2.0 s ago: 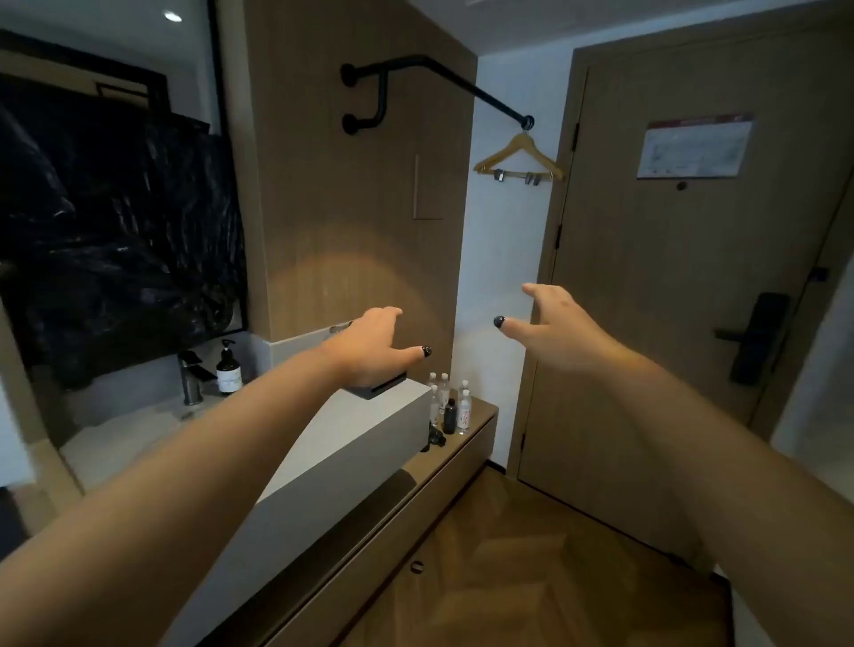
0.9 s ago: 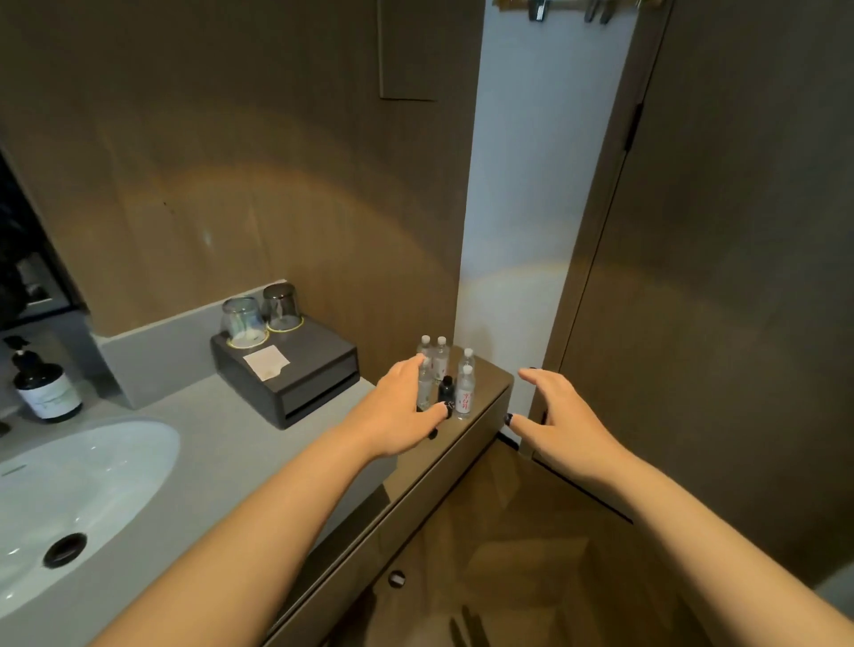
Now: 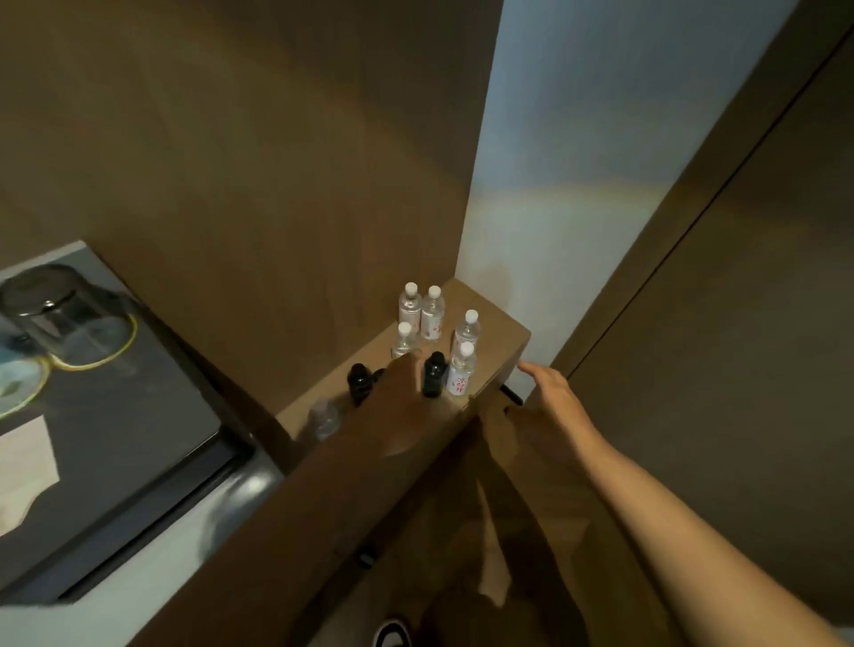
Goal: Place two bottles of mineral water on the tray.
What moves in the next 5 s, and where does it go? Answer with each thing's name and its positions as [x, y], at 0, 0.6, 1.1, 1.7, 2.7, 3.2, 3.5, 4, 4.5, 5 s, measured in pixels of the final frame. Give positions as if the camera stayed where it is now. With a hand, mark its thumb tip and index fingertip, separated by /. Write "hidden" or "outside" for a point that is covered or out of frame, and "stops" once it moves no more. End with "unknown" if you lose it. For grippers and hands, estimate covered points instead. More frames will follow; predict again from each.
clear water bottle with white cap and red-lettered label: [460, 370] [460, 370] [460, 371] [471, 322] [356, 370] [349, 362] [355, 345] [340, 334] [210, 509] outside
clear water bottle with white cap and red-lettered label: [404, 344] [404, 344] [404, 344] [404, 344] [403, 348] [407, 333] [419, 303] [440, 297] [384, 392] outside
left hand: [431, 397]/[425, 355] [422, 335]/[417, 319] [433, 351]/[431, 339] [481, 335]/[461, 307] [377, 349]/[360, 344] [374, 344]/[359, 340] [380, 324]/[367, 320] [379, 313]/[361, 305] [288, 512]/[238, 502] unknown
right hand: [509, 404]/[517, 361] [472, 324]/[471, 316] [459, 352]/[456, 344] [470, 285]/[466, 259] [396, 339]/[397, 323] [403, 313]/[407, 309] [422, 269]/[427, 264] [447, 214]/[435, 223] [321, 280]/[312, 305] unknown

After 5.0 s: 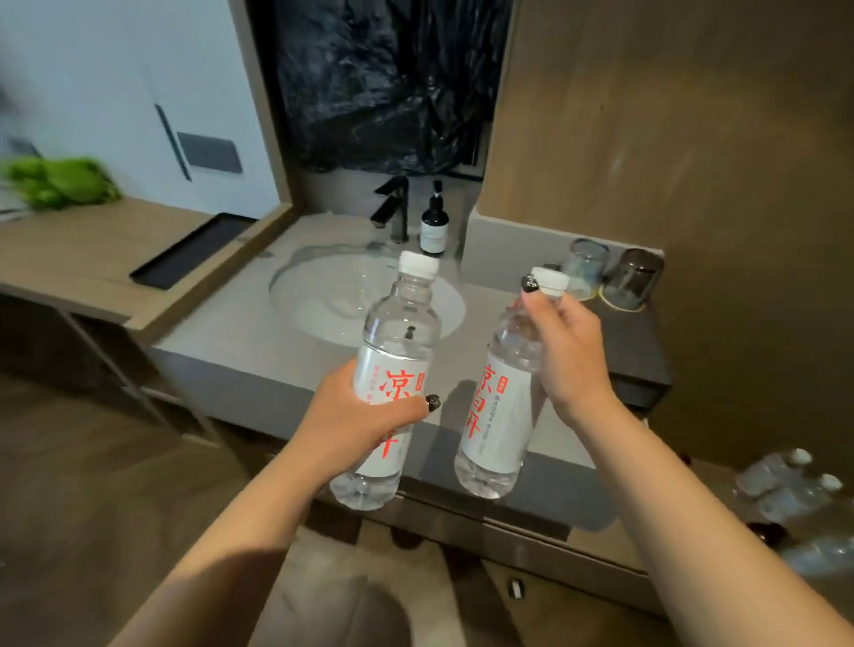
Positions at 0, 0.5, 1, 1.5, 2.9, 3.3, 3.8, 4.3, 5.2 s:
clear water bottle with white cap and red-lettered label: [391, 384] [271, 332] [209, 277] [153, 254] [236, 214] [246, 225] [248, 224] [222, 201] [218, 203]
clear water bottle with white cap and red-lettered label: [508, 388] [308, 290] [238, 236] [136, 226] [199, 186] [227, 187] [237, 198] stops
left hand: [433, 405]/[409, 386] [265, 320]/[247, 306] [183, 238]/[185, 237] [82, 219]/[96, 217] [197, 189]/[197, 176] [210, 201]/[212, 189] [208, 198]/[214, 190] [170, 164]/[177, 152] [123, 193]/[158, 185]
right hand: [521, 293]/[511, 309] [308, 204]/[307, 222] [229, 166]/[235, 179] [134, 165]/[141, 179] [199, 151]/[203, 157] [219, 163]/[224, 163] [224, 174]/[237, 170] [202, 175]/[212, 168] [127, 215]/[164, 203]

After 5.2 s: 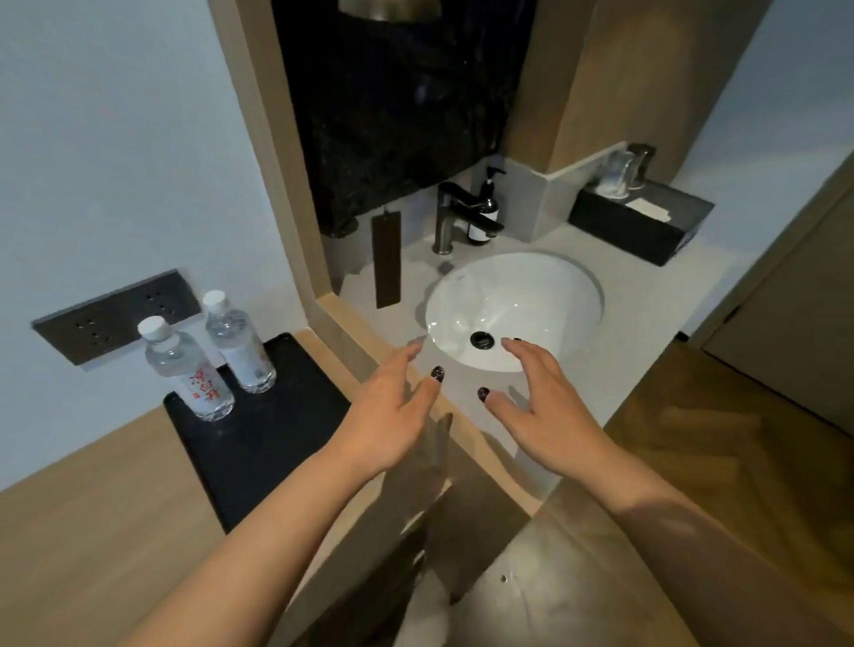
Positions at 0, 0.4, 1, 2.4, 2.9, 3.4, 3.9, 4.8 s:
clear water bottle with white cap and red-lettered label: hidden hidden [684, 260] [684, 260] [684, 260] [684, 260] [684, 260] [693, 228]
left hand: [442, 369]/[431, 330] [712, 376]/[667, 322] [808, 301]/[782, 263] [802, 195]/[782, 185] [750, 186]/[742, 178] [711, 212]/[693, 203] [710, 228]/[693, 231] [705, 205]/[698, 205]
right hand: [483, 385]/[498, 332] [770, 395]/[783, 334] outside [849, 189]/[851, 180] [776, 191]/[769, 194] [729, 218]/[721, 216] [704, 248]/[703, 245] [709, 236]/[706, 229]

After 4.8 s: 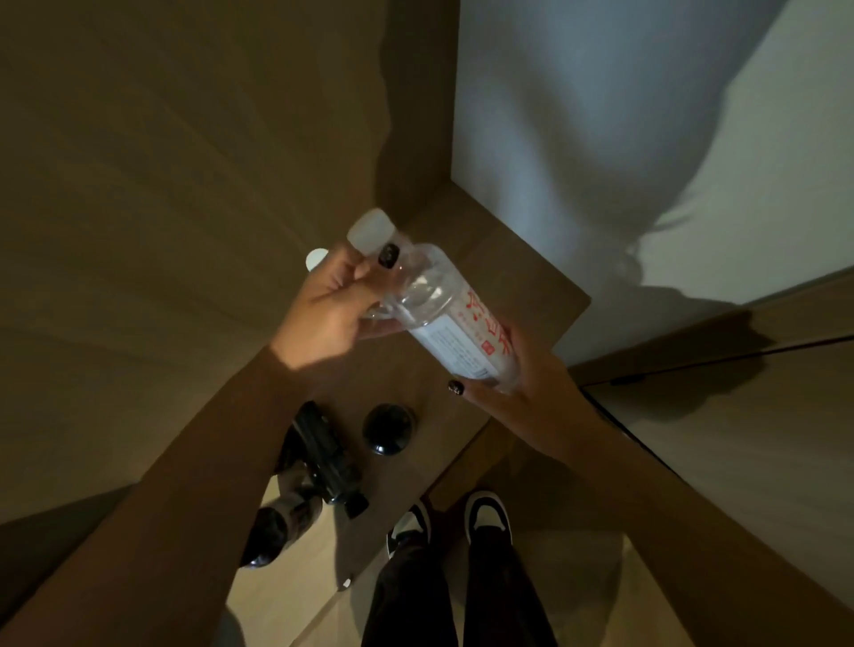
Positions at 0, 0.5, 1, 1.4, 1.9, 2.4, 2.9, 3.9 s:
clear water bottle with white cap and red-lettered label: [438, 304] [359, 324] [281, 349] [261, 366] [331, 355] [327, 386] [304, 456] hidden
clear water bottle with white cap and red-lettered label: [385, 296] [385, 296] [385, 296] [389, 290] [399, 214] [424, 237] [499, 290] hidden
left hand: [408, 281]/[409, 249] [340, 278]/[394, 262] [259, 311]/[296, 311] [233, 339]/[283, 328] [280, 281]/[331, 284] [240, 305]/[334, 297] [201, 410]/[317, 379] unknown
right hand: [455, 380]/[475, 320] [353, 407]/[361, 357] [372, 265]/[428, 228] [373, 276]/[388, 265] [405, 132]/[406, 137] [389, 150]/[437, 122] [455, 237]/[508, 191] unknown

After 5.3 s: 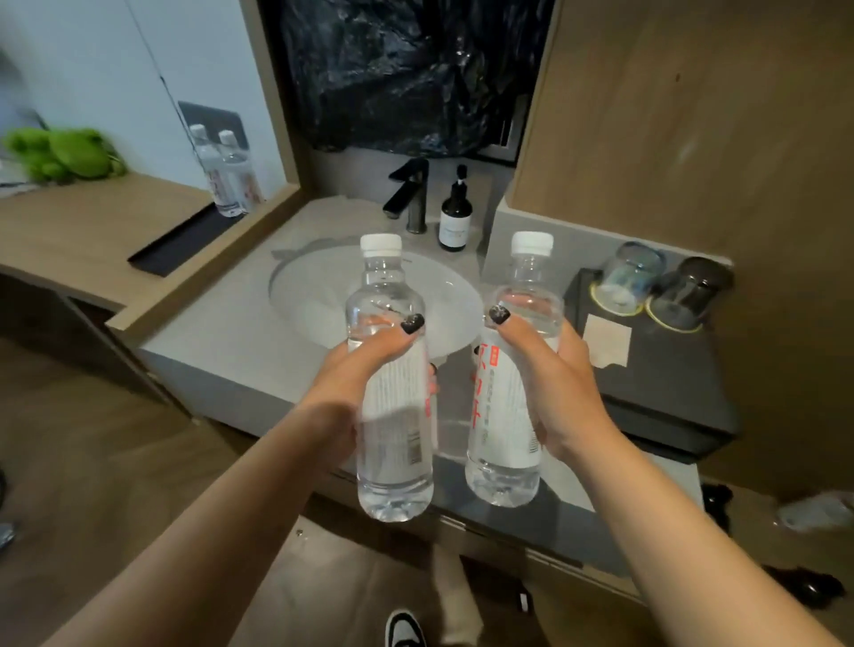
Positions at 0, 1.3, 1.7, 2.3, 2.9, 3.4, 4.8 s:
clear water bottle with white cap and red-lettered label: [391, 380] [32, 215] [42, 170] [95, 146] [178, 167] [188, 175] [155, 174]
clear water bottle with white cap and red-lettered label: [515, 374] [104, 211] [98, 173] [130, 173] [219, 180] [230, 186] [199, 180]
left hand: [417, 338]/[427, 354] [50, 191]/[74, 202] [58, 150]/[84, 165] [106, 140]/[132, 146] [190, 176]/[201, 170] [201, 195]/[201, 180] [54, 181]/[95, 166]
right hand: [495, 317]/[496, 300] [87, 182]/[118, 186] [96, 153]/[114, 153] [143, 156]/[165, 162] [211, 181]/[242, 170] [219, 191]/[251, 178] [60, 161]/[112, 170]

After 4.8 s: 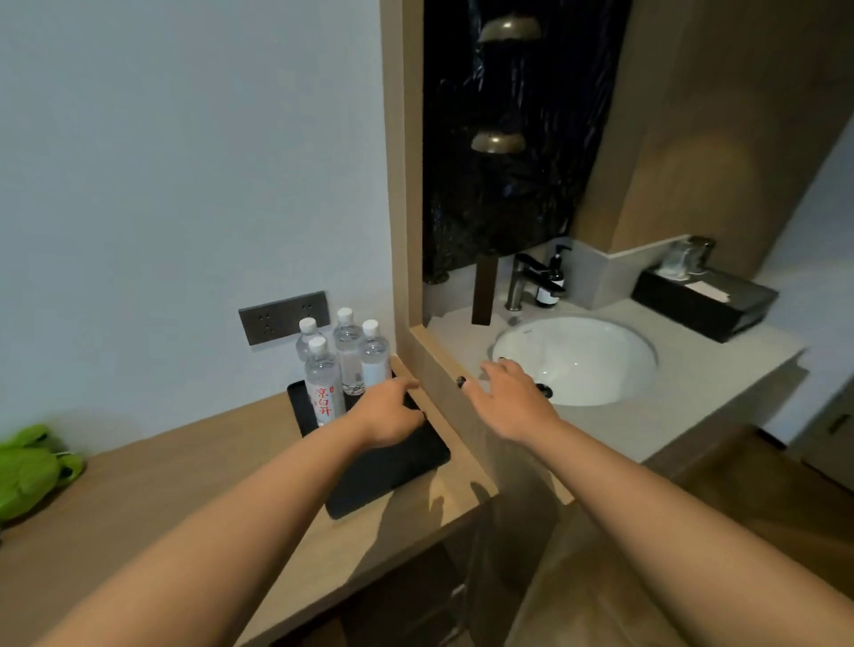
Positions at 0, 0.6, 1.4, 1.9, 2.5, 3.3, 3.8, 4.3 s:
left hand: [422, 415]/[420, 378] [666, 441]/[652, 391] outside outside outside outside/[848, 301] [778, 305]/[763, 306] [716, 337]/[699, 332]
right hand: [463, 376]/[479, 360] [757, 399]/[787, 378] outside outside outside outside [818, 299]/[804, 300] [760, 328]/[751, 331]

